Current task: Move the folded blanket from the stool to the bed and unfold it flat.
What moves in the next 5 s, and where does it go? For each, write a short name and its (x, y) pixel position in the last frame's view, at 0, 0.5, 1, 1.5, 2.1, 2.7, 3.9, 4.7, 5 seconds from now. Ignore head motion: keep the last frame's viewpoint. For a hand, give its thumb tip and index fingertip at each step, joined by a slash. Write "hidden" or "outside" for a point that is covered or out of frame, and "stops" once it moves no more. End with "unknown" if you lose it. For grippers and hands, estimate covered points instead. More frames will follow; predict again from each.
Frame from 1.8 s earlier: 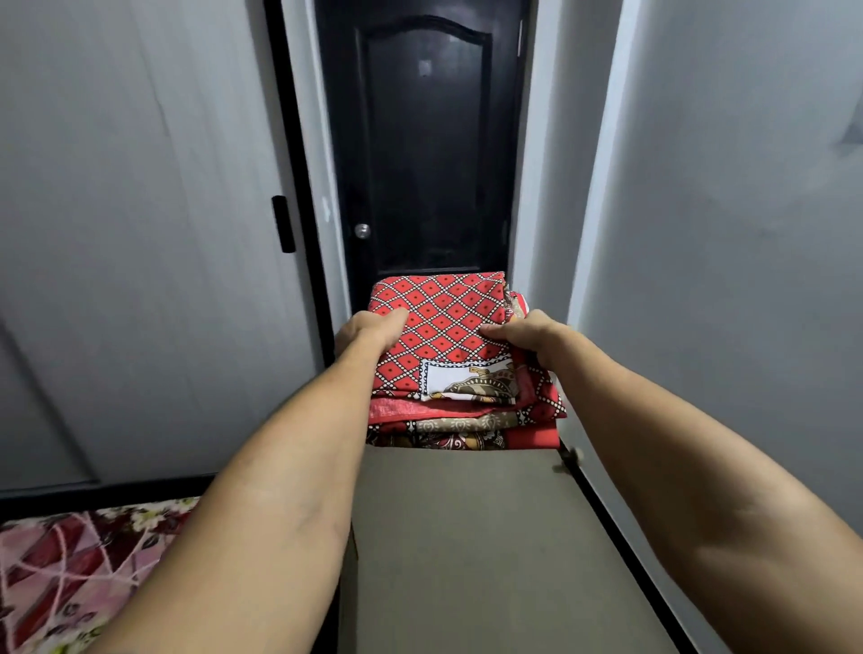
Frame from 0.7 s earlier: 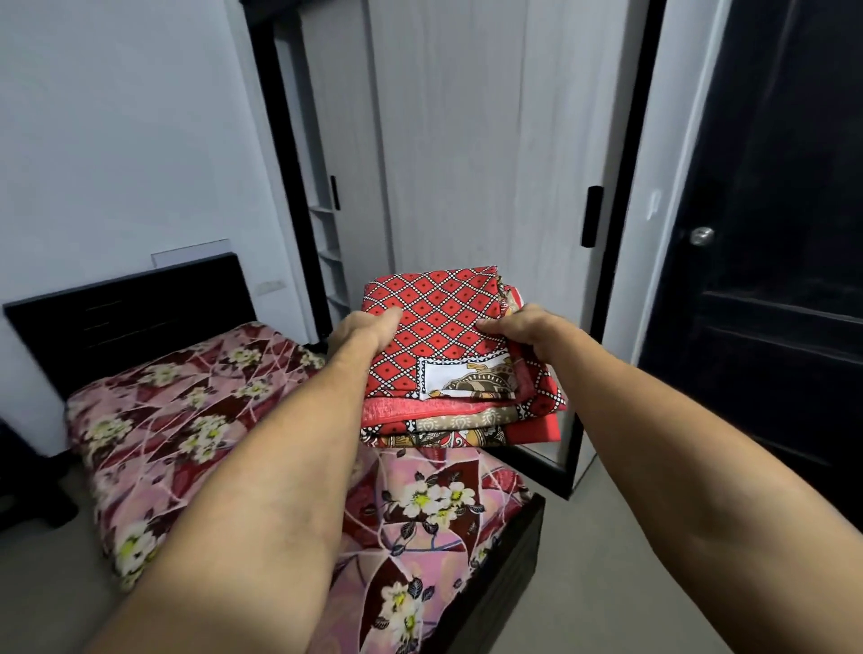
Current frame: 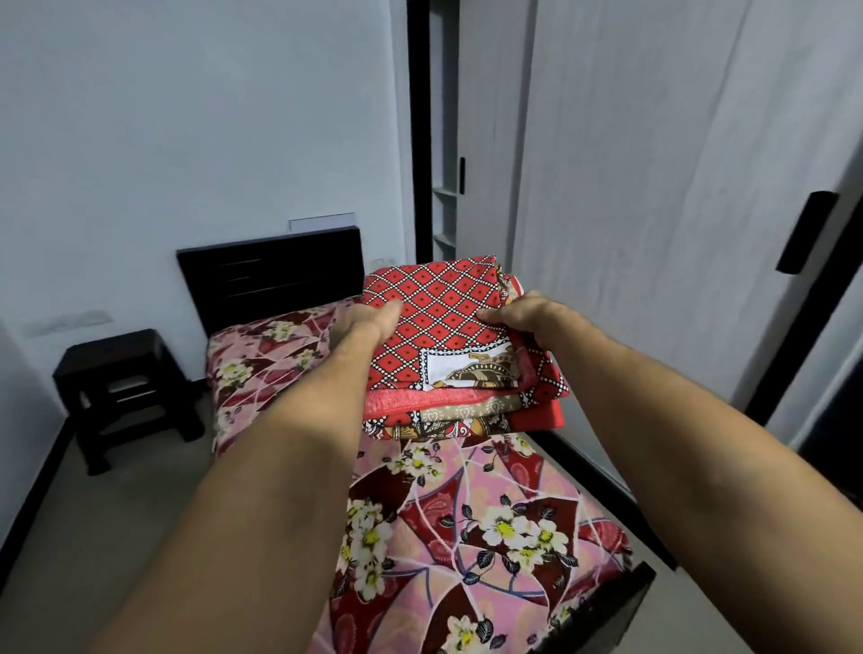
red patterned blanket: (454, 348) (403, 335) (414, 331) (431, 349) (413, 415) (416, 499) (447, 545) stops
left hand: (399, 298)/(377, 325) (349, 295)/(333, 328) (367, 293)/(339, 324) (387, 314)/(358, 346) (367, 390)/(344, 419) (374, 480)/(353, 510) (412, 533)/(391, 555) (419, 527)/(387, 524) (425, 529)/(394, 518)
right hand: (470, 319)/(493, 322) (418, 306)/(441, 306) (422, 303)/(445, 302) (441, 324)/(451, 322) (421, 385)/(441, 381) (424, 474)/(433, 469) (455, 518)/(468, 514) (450, 504)/(459, 479) (446, 504)/(469, 500)

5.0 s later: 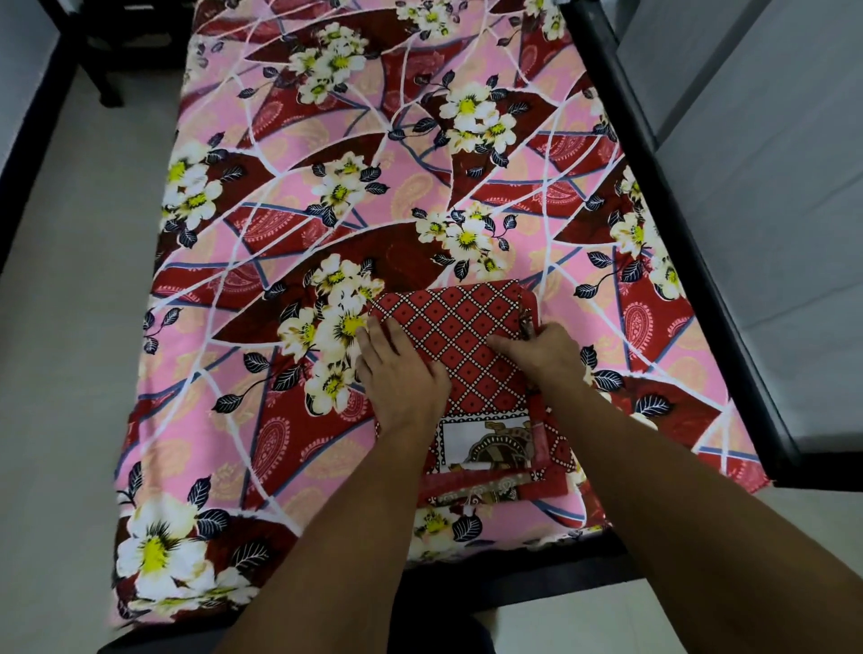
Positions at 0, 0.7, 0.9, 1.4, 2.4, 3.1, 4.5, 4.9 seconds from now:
red patterned blanket: (468, 391) (473, 392) (464, 399) (444, 407) (369, 410) (365, 409) (359, 336) (356, 320)
left hand: (432, 360)/(386, 322) (477, 328)/(466, 309) (474, 322)/(461, 306) (304, 258)/(290, 257) (412, 494)/(396, 435) (364, 483)/(362, 435) (231, 197)/(232, 181) (285, 225)/(259, 172)
right hand: (484, 335)/(528, 338) (487, 400)/(511, 374) (478, 394)/(506, 371) (289, 423)/(333, 345) (449, 503)/(453, 440) (443, 440)/(441, 419) (499, 189)/(494, 175) (474, 219)/(474, 187)

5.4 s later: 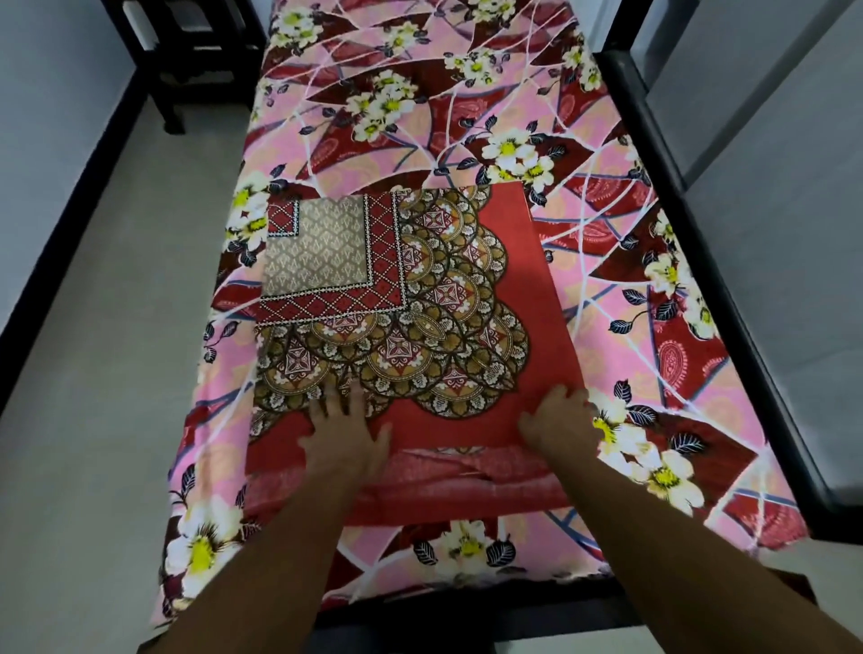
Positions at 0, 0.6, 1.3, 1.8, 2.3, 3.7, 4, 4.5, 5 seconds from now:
red patterned blanket: (407, 348) (408, 354) (413, 366) (414, 374) (423, 364) (425, 362) (428, 370) (415, 361) (412, 368)
left hand: (390, 420)/(351, 376) (283, 416)/(259, 439) (405, 385)/(379, 351) (492, 378)/(470, 355) (547, 357)/(520, 365) (539, 366)/(533, 369) (567, 357)/(543, 358) (474, 360)/(471, 355) (508, 416)/(506, 400)
right hand: (524, 413)/(563, 398) (547, 408)/(572, 412) (553, 396)/(572, 388) (535, 402)/(540, 387) (528, 415)/(520, 383) (557, 406)/(577, 390) (544, 406)/(548, 393) (560, 375)/(570, 384) (533, 422)/(555, 429)

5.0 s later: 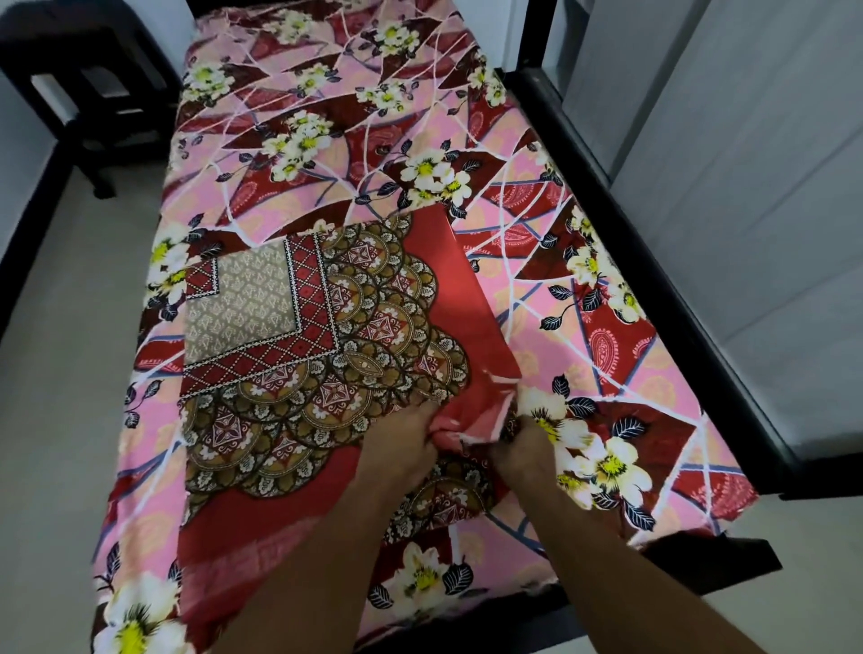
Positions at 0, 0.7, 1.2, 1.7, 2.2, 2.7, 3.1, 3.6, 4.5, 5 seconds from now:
red patterned blanket: (340, 398) (378, 369) (381, 341) (384, 317) (397, 331) (395, 339) (416, 399) (412, 409) (381, 418) (398, 438)
left hand: (442, 431)/(439, 414) (286, 304)/(280, 290) unknown
right hand: (471, 433)/(497, 435) (554, 335)/(555, 342) unknown

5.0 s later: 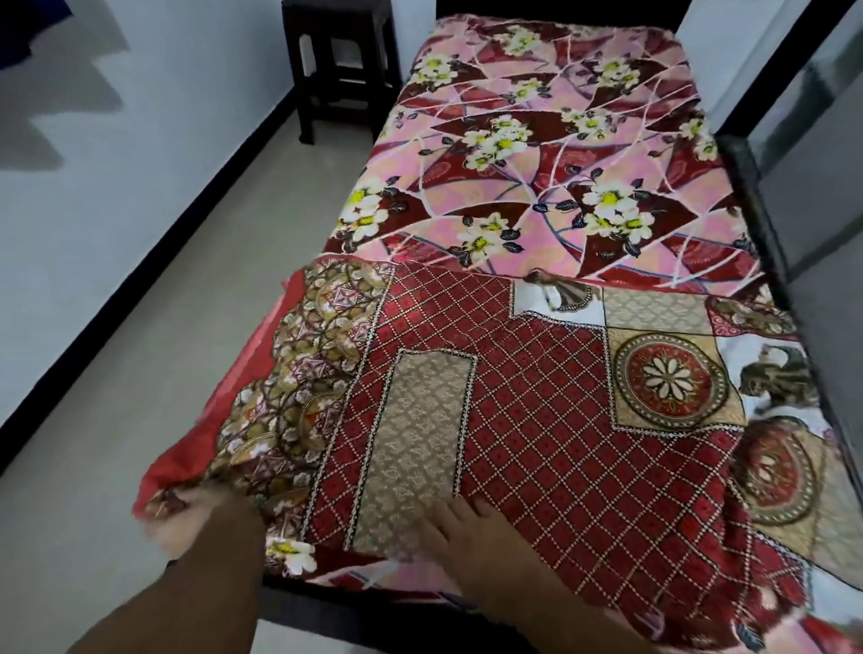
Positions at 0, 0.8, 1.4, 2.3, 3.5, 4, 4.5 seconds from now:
red patterned blanket: (519, 432) (522, 435) (572, 422) (610, 440) (613, 404) (622, 403) (569, 419)
right hand: (472, 600)/(429, 537) (692, 503)/(696, 507) (846, 593)/(862, 621) outside (789, 349)/(780, 340) (796, 332)/(798, 334) (716, 392)/(696, 370)

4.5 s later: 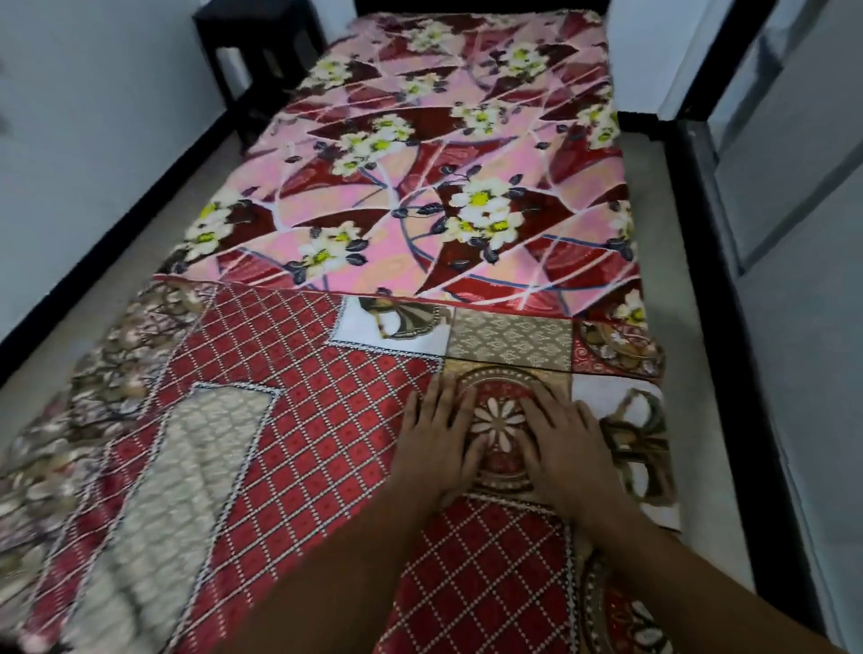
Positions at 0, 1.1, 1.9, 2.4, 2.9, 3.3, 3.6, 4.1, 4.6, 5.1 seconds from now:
red patterned blanket: (344, 465) (188, 471) (78, 403) (76, 413) (64, 406) (83, 406) (92, 426) (127, 451) (103, 482) (65, 479)
left hand: (483, 431)/(470, 385) outside outside/(12, 455) outside outside/(4, 478) outside/(21, 471) outside/(37, 470) outside/(19, 483) outside outside
right hand: (518, 429)/(522, 398) (131, 529)/(159, 520) (50, 340)/(82, 322) (90, 315)/(110, 307) (90, 293)/(102, 281) (116, 290)/(123, 271) (71, 332)/(88, 317) outside outside outside

